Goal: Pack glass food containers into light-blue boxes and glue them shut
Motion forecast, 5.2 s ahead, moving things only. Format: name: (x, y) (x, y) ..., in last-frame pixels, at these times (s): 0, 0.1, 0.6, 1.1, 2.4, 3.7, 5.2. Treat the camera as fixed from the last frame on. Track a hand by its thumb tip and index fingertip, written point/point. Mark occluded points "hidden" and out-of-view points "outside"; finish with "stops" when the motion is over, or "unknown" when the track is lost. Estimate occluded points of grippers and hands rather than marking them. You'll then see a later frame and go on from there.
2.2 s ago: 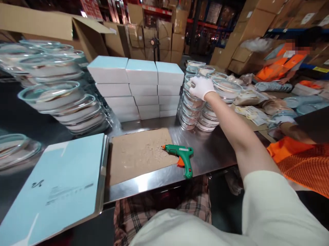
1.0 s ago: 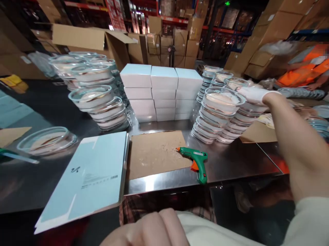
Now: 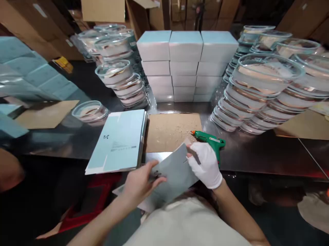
green hot glue gun: (212, 142) (212, 142) (212, 142) (212, 142) hidden (205, 141) (211, 145)
light-blue folding box: (170, 178) (168, 179) (169, 182) (184, 171) (184, 171) (181, 172) (173, 162)
round lidded glass food container: (267, 74) (267, 74) (267, 74) (267, 74) (267, 74) (267, 74) (261, 69)
left hand: (162, 175)/(156, 164) (162, 177)/(158, 168) (163, 190)/(164, 171) (176, 193)/(173, 175) (183, 169)/(181, 161) (170, 169)/(168, 163) (171, 168)/(168, 149)
right hand: (189, 155)/(185, 147) (189, 159)/(185, 156) (202, 190)/(192, 179) unknown

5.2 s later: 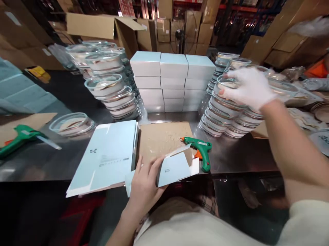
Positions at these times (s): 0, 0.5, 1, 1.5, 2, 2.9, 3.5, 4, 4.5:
green hot glue gun: (201, 149) (201, 149) (201, 149) (201, 149) (201, 149) (205, 145) (202, 172) (210, 165) (203, 150)
light-blue folding box: (169, 169) (153, 164) (190, 154) (180, 159) (178, 155) (174, 174) (179, 178) (178, 175) (175, 178)
round lidded glass food container: (232, 87) (235, 80) (224, 114) (180, 163) hidden hidden hidden hidden hidden
left hand: (166, 175)/(164, 156) (156, 181)/(136, 168) (191, 175)/(169, 147) (168, 184)/(166, 162) (163, 168)/(154, 157) (163, 172)/(158, 165) (179, 168)/(175, 161) (175, 170)/(171, 164) (168, 172)/(163, 165)
right hand: (217, 95)/(219, 88) (252, 69)/(242, 71) (228, 113)/(238, 92) (212, 177)/(195, 144) (191, 152)/(198, 141) (204, 153)/(205, 155) (195, 180)/(196, 178) (204, 174)/(206, 173) (202, 147)/(204, 155)

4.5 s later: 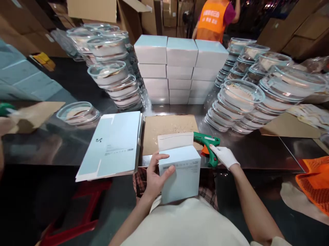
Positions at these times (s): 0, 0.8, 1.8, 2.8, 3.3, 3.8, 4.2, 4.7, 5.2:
light-blue folding box: (180, 172) (182, 176) (199, 107) (198, 110) (197, 109) (197, 107) (197, 107) (195, 108) (197, 106)
left hand: (172, 165)/(167, 157) (176, 164)/(170, 161) (193, 99)/(191, 107) (168, 93)/(146, 85) (178, 105)/(170, 94) (169, 141)/(171, 137) (188, 162)/(183, 148) (186, 166)/(183, 152) (184, 173)/(182, 158)
right hand: (207, 142)/(209, 150) (193, 169)/(184, 160) (227, 158)/(227, 150) (202, 117)/(195, 110) (200, 113)/(196, 106) (206, 149)/(213, 149) (213, 143)/(217, 145) (201, 115)/(199, 113) (195, 115)/(197, 112)

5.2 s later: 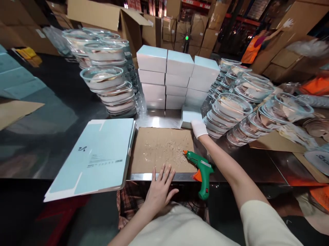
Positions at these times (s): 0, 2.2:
left hand: (176, 187)/(175, 170) (172, 101)/(164, 96)
right hand: (189, 125)/(191, 123) (187, 114)/(190, 110)

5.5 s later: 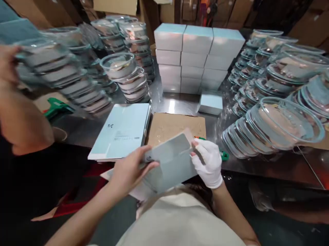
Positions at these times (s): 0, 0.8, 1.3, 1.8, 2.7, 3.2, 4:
green hot glue gun: (221, 154) (221, 154) (221, 154) (221, 154) (237, 154) (232, 154) (225, 154)
light-blue folding box: (164, 166) (168, 185) (168, 169) (180, 173) (182, 170) (184, 170) (178, 169)
left hand: (151, 160)/(142, 149) (162, 187)/(163, 165) (157, 183)/(154, 169) unknown
right hand: (196, 155)/(195, 144) (181, 183)/(172, 182) (192, 188)/(202, 160) (194, 168)/(199, 156) (215, 165)/(217, 168) unknown

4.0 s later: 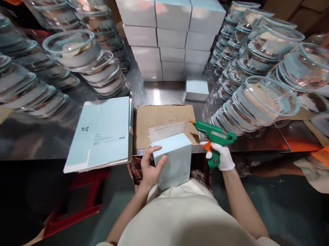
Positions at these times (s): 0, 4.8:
green hot glue gun: (216, 137) (205, 135)
right hand: (208, 142)/(202, 144) (207, 149)/(209, 146)

